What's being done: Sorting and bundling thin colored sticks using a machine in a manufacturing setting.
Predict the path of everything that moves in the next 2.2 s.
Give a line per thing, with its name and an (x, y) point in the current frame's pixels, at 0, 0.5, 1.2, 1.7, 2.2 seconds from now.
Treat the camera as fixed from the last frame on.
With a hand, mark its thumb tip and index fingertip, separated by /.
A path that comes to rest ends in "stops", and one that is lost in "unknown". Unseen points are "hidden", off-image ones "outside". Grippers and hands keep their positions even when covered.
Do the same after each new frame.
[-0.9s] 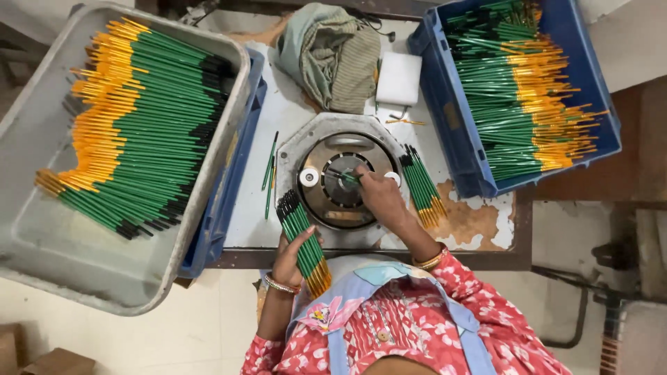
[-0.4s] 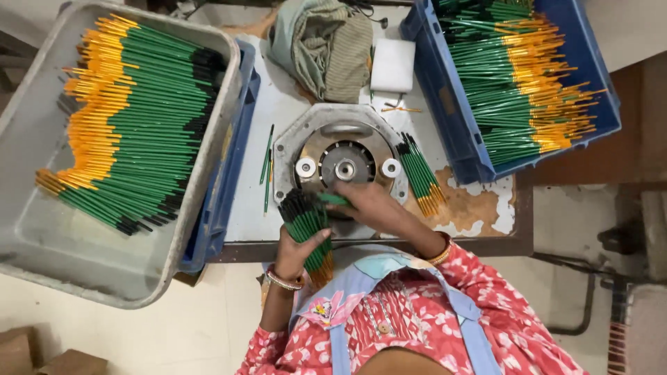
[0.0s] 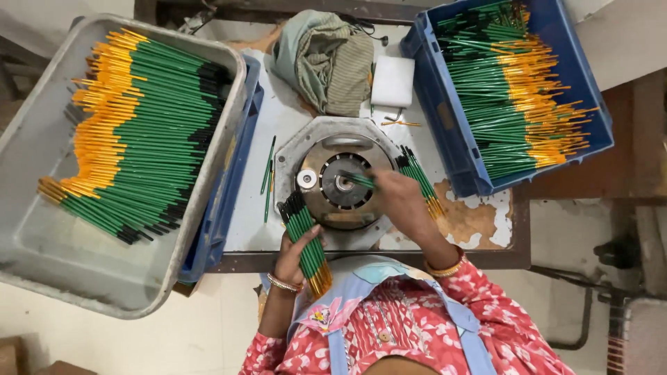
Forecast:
green stick with black tip: (364, 181) (350, 180) hidden hidden hidden
green stick with black tip: hidden hidden (352, 180) (351, 210) hidden
right hand: (373, 191)/(369, 177) (358, 191)/(352, 176) (369, 188)/(363, 172) (358, 204)/(348, 191) (369, 190)/(364, 178)

